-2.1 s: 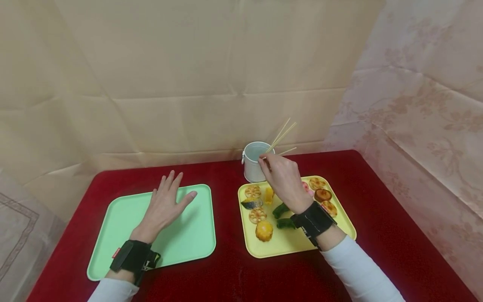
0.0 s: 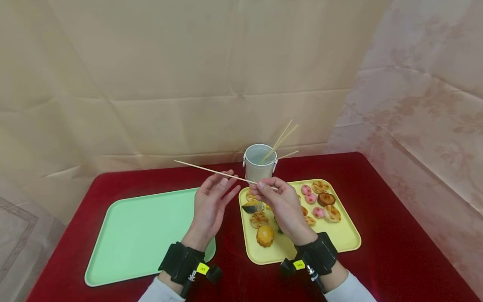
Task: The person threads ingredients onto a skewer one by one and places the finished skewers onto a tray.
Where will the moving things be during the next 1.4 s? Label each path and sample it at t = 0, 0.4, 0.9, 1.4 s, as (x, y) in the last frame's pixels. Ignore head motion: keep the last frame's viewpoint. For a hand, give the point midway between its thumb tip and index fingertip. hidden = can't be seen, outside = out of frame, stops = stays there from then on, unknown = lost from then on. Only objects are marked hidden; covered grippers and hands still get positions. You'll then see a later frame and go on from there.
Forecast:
wooden skewer: (216, 172) (211, 171) (215, 162) (213, 164)
right hand: (259, 183) (254, 188) (248, 196) (253, 190)

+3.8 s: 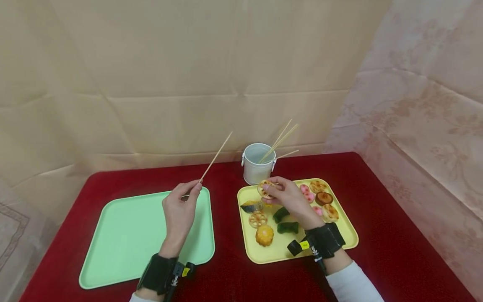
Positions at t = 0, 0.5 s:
wooden skewer: (211, 163) (225, 176)
left hand: (201, 182) (210, 194)

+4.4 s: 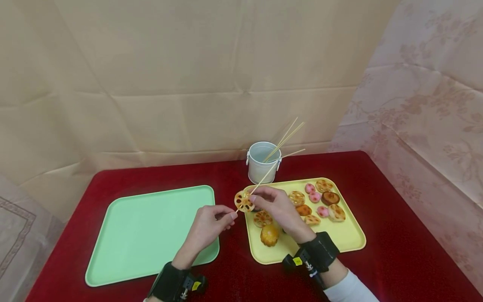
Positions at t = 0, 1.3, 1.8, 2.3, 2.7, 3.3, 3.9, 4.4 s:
wooden skewer: (251, 193) (241, 185) (239, 185) (240, 184) (239, 185) (237, 183) (232, 183) hidden
lotus root slice: (244, 200) (231, 198) (230, 197) (230, 197) (230, 198) (228, 196) (221, 196) hidden
dark-skinned yellow and white food wedge: (256, 208) (256, 208) (253, 206) (252, 205) (254, 202) (257, 191) (259, 177) hidden
left hand: (237, 216) (228, 210) (226, 209) (227, 209) (226, 209) (224, 208) (217, 207) unknown
right hand: (251, 196) (256, 196) (256, 207) (255, 207) (255, 202) (257, 192) (262, 176) unknown

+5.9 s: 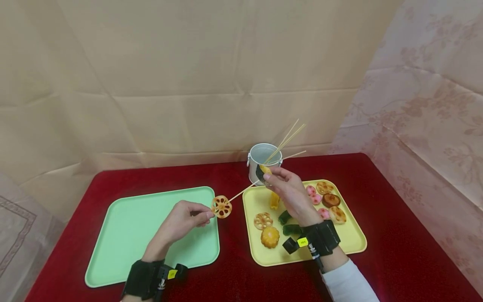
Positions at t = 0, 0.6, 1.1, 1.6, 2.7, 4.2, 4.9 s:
wooden skewer: (234, 198) (241, 194) (244, 193) (246, 192) (247, 190) (239, 183) (237, 182)
lotus root slice: (221, 206) (228, 204) (232, 204) (233, 203) (234, 204) (227, 199) (224, 198)
dark-skinned yellow and white food wedge: (263, 174) (252, 182) (243, 191) (245, 191) (245, 190) (237, 186) (235, 185)
lotus root slice: (263, 221) (263, 221) (263, 221) (263, 221) (263, 221) (263, 212) (264, 184)
left hand: (214, 217) (221, 214) (225, 214) (228, 214) (230, 215) (223, 211) (220, 210)
right hand: (267, 172) (255, 182) (246, 192) (250, 186) (250, 186) (257, 208) (264, 178)

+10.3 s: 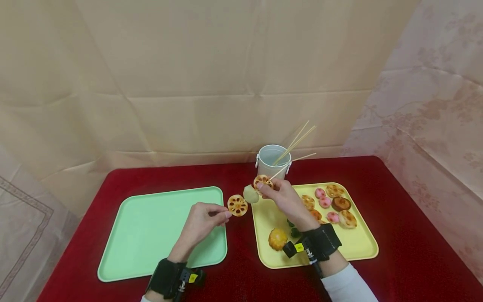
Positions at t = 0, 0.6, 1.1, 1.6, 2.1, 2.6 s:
wooden skewer: (254, 191) (254, 192) (246, 186) (241, 182) (242, 182) (234, 177)
lotus root slice: (237, 206) (237, 207) (230, 201) (227, 198) (227, 199) (219, 195)
dark-skinned yellow and white food wedge: (251, 195) (251, 195) (242, 188) (238, 186) (238, 186) (230, 181)
lotus root slice: (263, 184) (263, 184) (254, 178) (248, 174) (249, 174) (240, 169)
round yellow corn cob piece: (278, 239) (278, 239) (278, 239) (278, 239) (277, 235) (274, 189)
left hand: (232, 215) (232, 215) (225, 211) (223, 208) (223, 208) (216, 205)
right hand: (258, 186) (258, 186) (263, 197) (269, 234) (274, 238) (273, 178)

